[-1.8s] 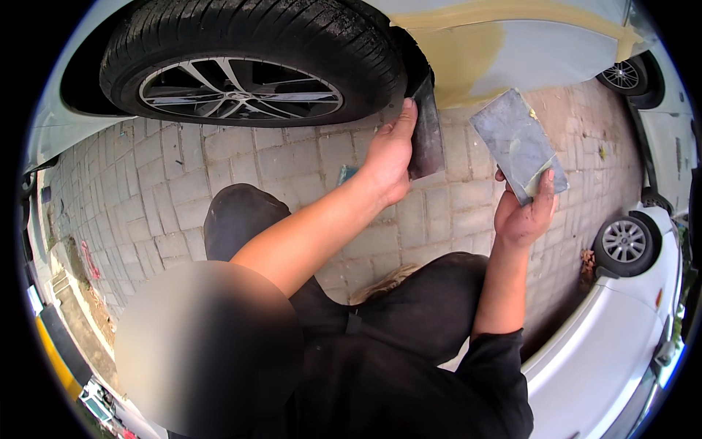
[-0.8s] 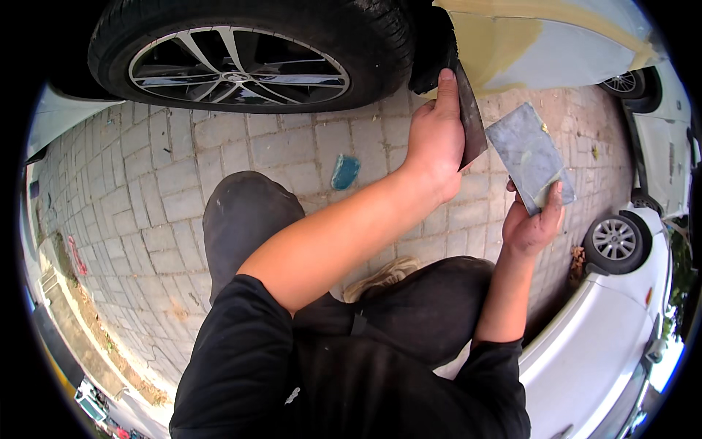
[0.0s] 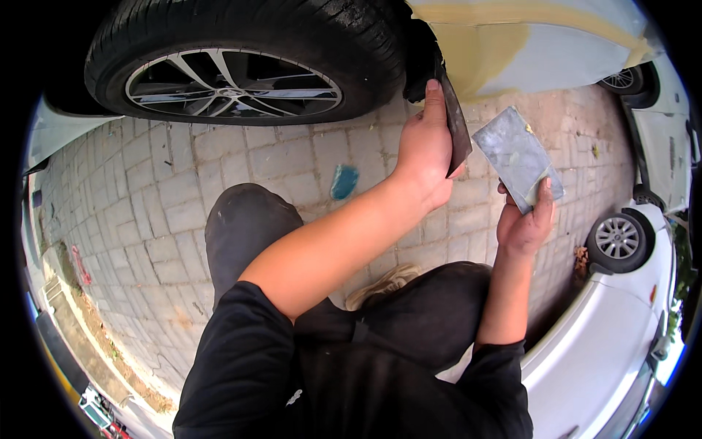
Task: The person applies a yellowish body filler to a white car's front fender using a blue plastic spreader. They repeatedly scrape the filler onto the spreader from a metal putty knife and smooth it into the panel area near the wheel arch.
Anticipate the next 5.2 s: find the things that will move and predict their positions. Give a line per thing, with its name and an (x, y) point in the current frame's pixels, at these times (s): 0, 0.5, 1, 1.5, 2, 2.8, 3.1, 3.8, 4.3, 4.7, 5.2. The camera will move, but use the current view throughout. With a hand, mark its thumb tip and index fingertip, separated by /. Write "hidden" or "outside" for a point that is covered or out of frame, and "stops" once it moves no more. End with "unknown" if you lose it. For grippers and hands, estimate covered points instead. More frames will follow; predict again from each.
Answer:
wide metal scraper blade: (455, 121) (456, 111) (460, 116) (465, 120) (455, 112) (444, 114) (467, 114) (444, 115) (434, 96) (449, 109) (462, 119)
narrow gray metal putty blade: (518, 157) (518, 156) (512, 157) (510, 159) (507, 158) (503, 156) (511, 163) (499, 158) (492, 158) (502, 160) (504, 161)
left hand: (434, 76)/(458, 119) (429, 63)/(454, 109) unknown
right hand: (552, 183)/(536, 160) (549, 180)/(534, 158) (544, 175)/(524, 160) (538, 175)/(521, 160) (538, 176)/(518, 161) (536, 174)/(516, 160) (533, 172)/(514, 159) (527, 173)/(508, 158) stops

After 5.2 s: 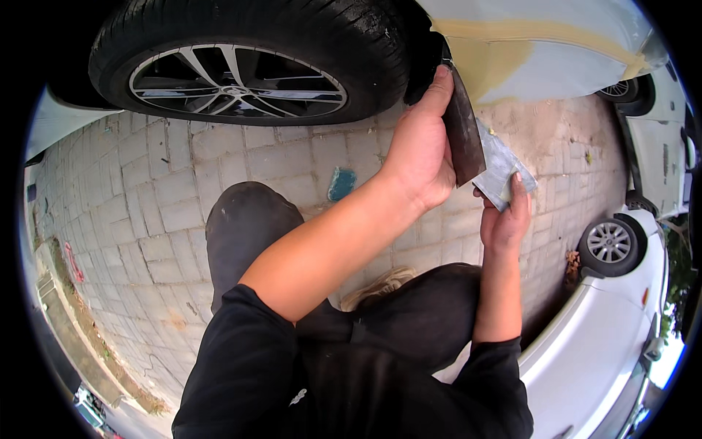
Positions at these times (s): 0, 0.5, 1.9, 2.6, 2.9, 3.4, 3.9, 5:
wide metal scraper blade: (462, 125) (495, 130) (488, 136) (497, 139) (495, 136) (473, 139) (458, 145) (414, 139)
narrow gray metal putty blade: (499, 166) (441, 150) (435, 149) (432, 152) (431, 151) (423, 153) (477, 186) (450, 180)
left hand: (444, 70)/(462, 95) (457, 77)/(481, 104) (456, 91)/(477, 120) (459, 89)/(481, 121) (458, 86)/(482, 112) (448, 101)/(464, 127) (437, 109)/(449, 134) (409, 113)/(400, 121)
right hand: (518, 175)/(501, 163) (506, 171)/(492, 147) (488, 172)/(482, 151) (490, 168)/(483, 144) (487, 166)/(480, 144) (481, 169)/(472, 152) (482, 169)/(471, 160) (469, 172)/(461, 175)

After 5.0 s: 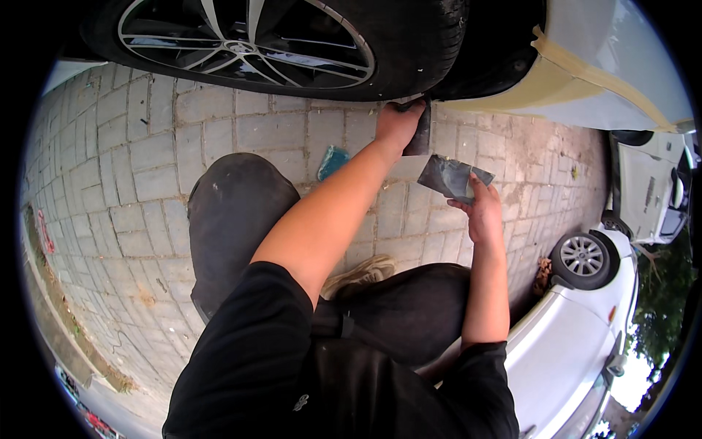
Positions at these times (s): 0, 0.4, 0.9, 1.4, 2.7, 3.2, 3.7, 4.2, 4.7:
wide metal scraper blade: (420, 130) (407, 127) (408, 126) (405, 127) (369, 118) stops
left hand: (421, 102)/(408, 108) (421, 104)/(407, 98) (428, 105)/(418, 102) (422, 105)/(410, 101) (416, 115)/(426, 104) stops
right hand: (474, 174)/(464, 175) (477, 179)/(466, 180) (473, 176)/(464, 177) (471, 174)/(462, 175) (465, 163)/(452, 166) (463, 162)/(450, 165) (460, 164)/(449, 167) stops

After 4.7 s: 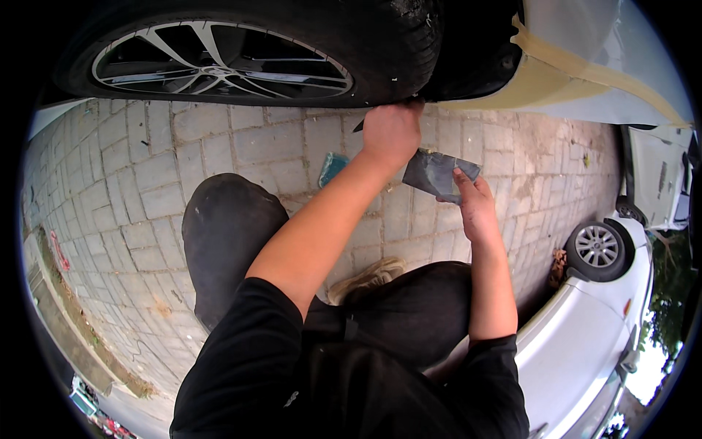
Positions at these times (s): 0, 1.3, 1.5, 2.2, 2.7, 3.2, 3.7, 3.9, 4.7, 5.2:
wide metal scraper blade: (360, 125) (360, 125) (354, 131) (401, 130) (423, 133) (422, 135) (403, 127) (406, 126) stops
narrow gray metal putty blade: (440, 176) (456, 216) (458, 203) (466, 161) (486, 160) (453, 189) (458, 201) stops
left hand: (411, 116)/(420, 107) (410, 114)/(416, 102) (404, 117)/(407, 105) (414, 143)/(425, 135) (424, 135)/(427, 128) (417, 99)/(415, 105) (410, 89)/(404, 107) (411, 81)/(407, 100) (411, 87)/(409, 106) (409, 87)/(408, 103)
right hand: (456, 168)/(446, 170) (472, 214)/(460, 211) (478, 200)/(464, 200) (485, 168)/(477, 168) (491, 163)/(487, 165) (463, 184)/(456, 192) (470, 199)/(463, 208) (473, 206)/(465, 215) (473, 203)/(465, 214) (471, 202)/(462, 210)

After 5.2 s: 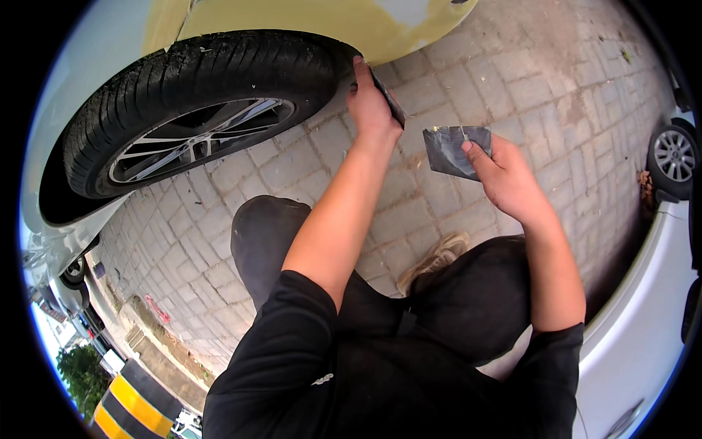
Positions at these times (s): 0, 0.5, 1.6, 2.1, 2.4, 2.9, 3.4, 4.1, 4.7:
wide metal scraper blade: (387, 98) (391, 94) (379, 96) (380, 95) (377, 91) (376, 91) (376, 96) (315, 149) (296, 164)
narrow gray metal putty blade: (456, 151) (456, 151) (452, 145) (454, 147) (449, 145) (448, 145) (445, 148) (421, 139) (407, 219)
left hand: (357, 62)/(373, 76) (358, 57)/(371, 75) (350, 58)/(371, 85) (348, 56)/(371, 77) (343, 52)/(371, 74) (338, 47)/(370, 72) (326, 42)/(377, 65) (308, 134)/(296, 104) (305, 155)/(285, 125)
right hand: (466, 144)/(466, 158) (464, 144)/(464, 156) (462, 142)/(466, 159) (462, 144)/(466, 163) (457, 142)/(457, 156) (456, 141)/(460, 158) (454, 142)/(456, 155) (455, 139)/(424, 133) (456, 337)/(379, 139)

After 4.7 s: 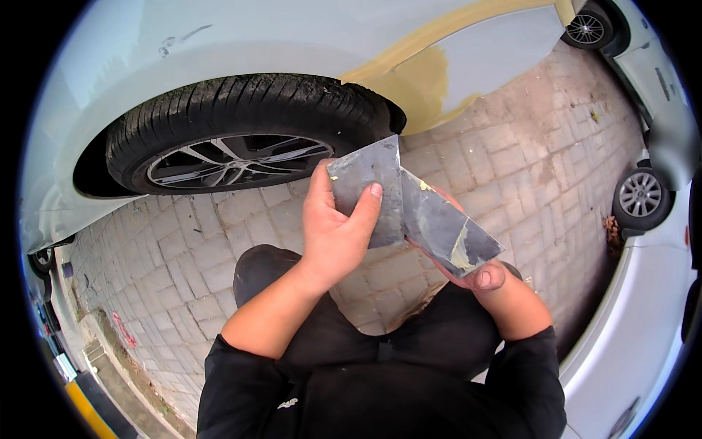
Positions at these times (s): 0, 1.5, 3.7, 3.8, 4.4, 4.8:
wide metal scraper blade: (369, 191) (455, 260) (389, 215) (390, 214) (377, 182) (446, 249)
narrow gray metal putty blade: (444, 225) (406, 226) (418, 254) (422, 251) (450, 228) (404, 213)
left hand: (378, 186)/(364, 164) (451, 273)/(442, 245) (378, 190)/(398, 179) (384, 193)/(407, 175) (390, 181)/(371, 152) (443, 265)/(441, 226)
right hand: (484, 278)/(419, 184) (466, 296)/(398, 199) (426, 221)/(412, 189) (424, 220)/(410, 184) (472, 297)/(424, 193) (450, 299)/(401, 210)

